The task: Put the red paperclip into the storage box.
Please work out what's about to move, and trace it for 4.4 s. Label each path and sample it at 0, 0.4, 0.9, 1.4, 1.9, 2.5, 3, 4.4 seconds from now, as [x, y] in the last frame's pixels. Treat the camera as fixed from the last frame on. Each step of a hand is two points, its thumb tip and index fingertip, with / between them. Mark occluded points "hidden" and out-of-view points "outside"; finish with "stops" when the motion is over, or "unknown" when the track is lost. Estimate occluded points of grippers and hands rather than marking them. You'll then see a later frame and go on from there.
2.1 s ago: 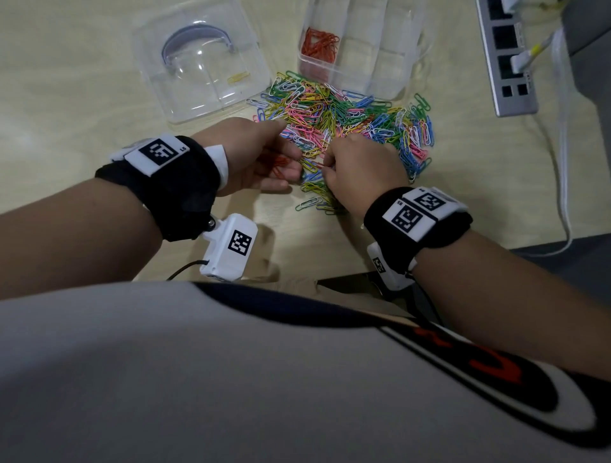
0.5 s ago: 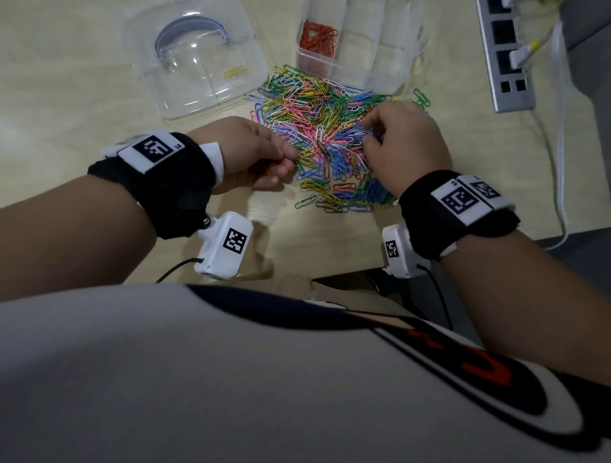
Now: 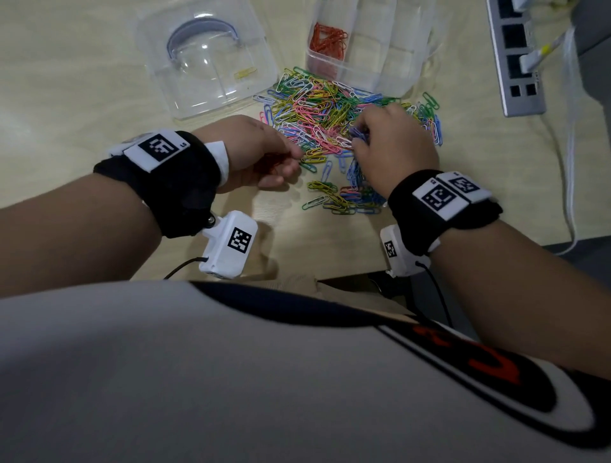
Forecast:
bunch of red paperclips: [271, 165] [265, 162] [254, 149] [257, 148] [263, 148] [271, 147] [269, 145] [265, 149]
left hand: [286, 149]/[301, 157] [278, 146]/[294, 154] [270, 136]/[284, 145] [274, 134]/[286, 142] [279, 133]/[291, 142] [287, 124]/[299, 134] [282, 115]/[296, 134] [281, 133]/[294, 141]
right hand: [356, 135]/[358, 125] [318, 140]/[324, 122] [313, 132]/[325, 89] [322, 111]/[324, 111] [341, 96]/[331, 92] [322, 100]/[314, 99] [313, 101]/[315, 105] [333, 114]/[330, 118]

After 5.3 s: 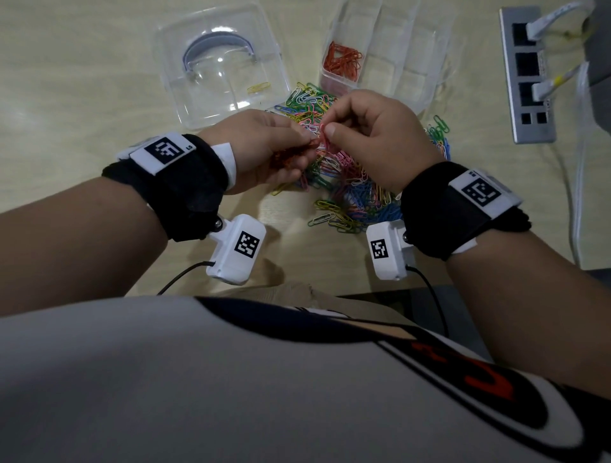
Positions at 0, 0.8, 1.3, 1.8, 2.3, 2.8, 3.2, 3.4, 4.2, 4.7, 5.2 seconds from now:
bunch of red paperclips: [286, 158] [280, 155] [267, 154] [261, 156] [291, 159] [281, 168] [276, 167] [278, 166] [295, 163] [281, 165] [284, 161]
red paperclip: [320, 139] [305, 135] hidden hidden hidden hidden hidden hidden hidden hidden hidden
left hand: [311, 139]/[313, 143] [302, 143]/[316, 132] [279, 142]/[292, 139] [273, 142]/[284, 143] [303, 126]/[312, 142] [293, 155]/[304, 159] [289, 152]/[300, 159] [290, 152]/[301, 160] [312, 135]/[318, 152] [298, 147]/[306, 154] [299, 142]/[307, 153]
right hand: [326, 127]/[321, 126] [367, 112]/[367, 122] [354, 132]/[343, 134] [305, 147]/[305, 142] [304, 132]/[304, 137] [336, 163]/[334, 162] [344, 154]/[340, 160] [340, 151]/[336, 150] [315, 139]/[305, 137] [347, 113]/[341, 104] [340, 108]/[341, 111]

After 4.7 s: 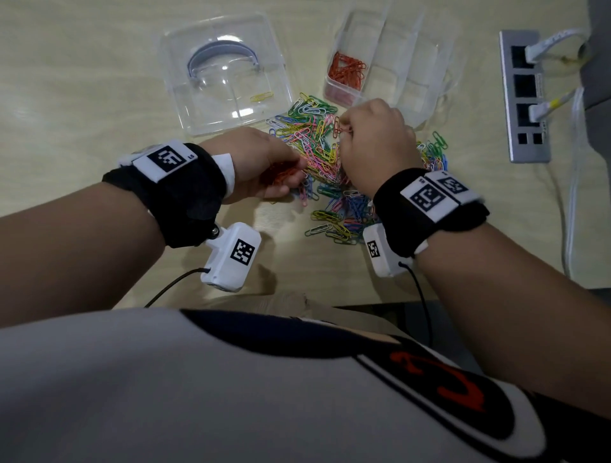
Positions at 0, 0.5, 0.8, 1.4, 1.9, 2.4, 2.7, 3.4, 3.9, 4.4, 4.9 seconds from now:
bunch of red paperclips: [281, 175] [284, 171] [290, 168] [304, 179] [310, 182] [318, 186] [318, 178] [332, 188] [331, 191] [344, 194] [368, 208]
pile of colored paperclips: [346, 162] [346, 162] [346, 162] [354, 167] stops
left hand: [298, 157]/[306, 165] [300, 152]/[307, 164] [305, 138]/[314, 160] [316, 163]/[330, 172] [323, 168]/[337, 176] [332, 170]/[341, 181] [333, 141]/[340, 173] [350, 171]/[356, 185] [347, 173]/[355, 187] [367, 175]/[369, 192] [389, 183]/[393, 205]
right hand: [348, 126]/[343, 116] [341, 120]/[343, 123] [325, 148]/[329, 152] [386, 158]/[384, 139] [352, 184]/[384, 158] [364, 140]/[363, 143] [375, 144]/[368, 145] [418, 179]/[422, 158] [440, 170]/[428, 151] [410, 210]/[411, 217] [402, 207]/[407, 209]

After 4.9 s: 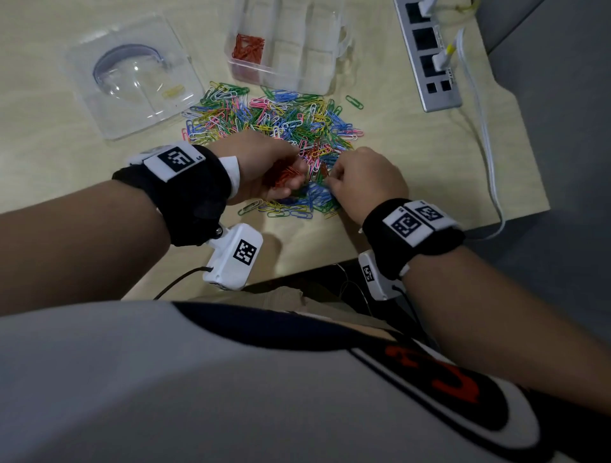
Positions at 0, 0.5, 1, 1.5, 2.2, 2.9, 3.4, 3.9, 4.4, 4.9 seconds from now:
bunch of red paperclips: [284, 176] [296, 168] [275, 170] [272, 164] [278, 167] [271, 167] [278, 164] [276, 170] [274, 166] [284, 168]
red paperclip: [325, 172] [308, 156] hidden hidden hidden hidden hidden hidden hidden hidden
red paperclip: hidden hidden hidden hidden hidden [328, 146] [309, 137] hidden hidden hidden
left hand: [299, 148]/[305, 168] [310, 145]/[315, 159] [292, 153]/[293, 154] [283, 137]/[285, 154] [289, 141]/[293, 158] [280, 137]/[288, 157] [286, 128]/[297, 155] [285, 153]/[294, 158] [280, 149]/[291, 158] [295, 126]/[304, 148]
right hand: [325, 172]/[333, 174] [314, 156]/[310, 158] [342, 140]/[341, 135] [322, 143]/[320, 152] [325, 151]/[333, 160] [326, 149]/[331, 142] [313, 139]/[310, 139] [334, 157]/[330, 154] [342, 128]/[334, 134] [301, 154]/[289, 145]

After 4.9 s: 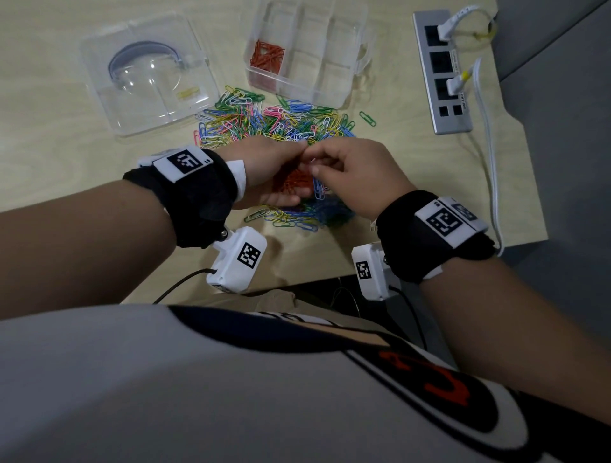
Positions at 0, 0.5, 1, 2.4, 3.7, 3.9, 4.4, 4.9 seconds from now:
bunch of red paperclips: [295, 179] [280, 183] [275, 186] [280, 171] [267, 170] [269, 170] [273, 169] [264, 164]
red paperclip: hidden hidden [326, 145] [289, 152] hidden hidden hidden hidden
left hand: [309, 140]/[316, 162] [290, 163]/[297, 176] [285, 165]/[293, 177] [296, 143]/[301, 156] [282, 145]/[282, 160] [282, 145]/[283, 160] [291, 139]/[291, 155] [278, 143]/[280, 157]
right hand: [313, 168]/[301, 158] [325, 158]/[325, 150] [327, 144]/[323, 145] [293, 158]/[292, 158] [328, 172]/[335, 177] [325, 180]/[330, 180] [290, 149]/[286, 156] [328, 204]/[356, 152]

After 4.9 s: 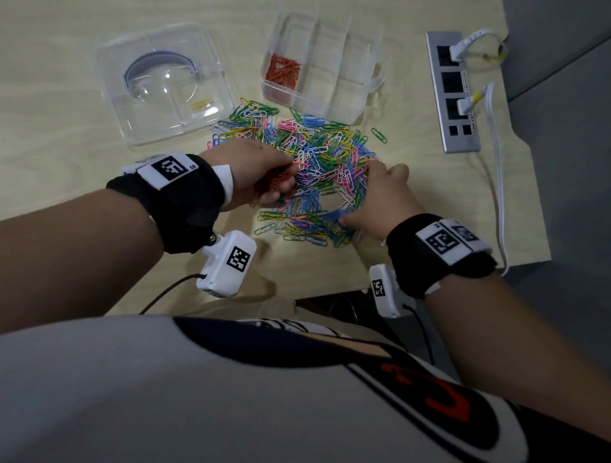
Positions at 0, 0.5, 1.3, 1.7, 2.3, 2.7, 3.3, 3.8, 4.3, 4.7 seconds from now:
bunch of red paperclips: [278, 179] [273, 179] [286, 183] [292, 184] [310, 185] [305, 189] [290, 181] [280, 176] [247, 173] [240, 170]
red paperclip: hidden hidden [353, 163] [364, 163] [330, 168] hidden hidden hidden hidden hidden
left hand: [293, 158]/[295, 173] [288, 156]/[290, 172] [301, 160]/[302, 176] [307, 163]/[309, 176] [330, 172]/[336, 182] [323, 178]/[321, 185] [306, 165]/[305, 170] [297, 159]/[298, 162] [264, 151]/[275, 156] [251, 139]/[257, 158]
right hand: [338, 219]/[367, 168] [347, 172]/[350, 169] [355, 171]/[356, 172] [373, 162]/[367, 156] [337, 164]/[331, 155] [350, 161]/[340, 155] [407, 165]/[396, 160] [341, 172]/[346, 153] [337, 158]/[332, 150] [279, 183]/[286, 144]

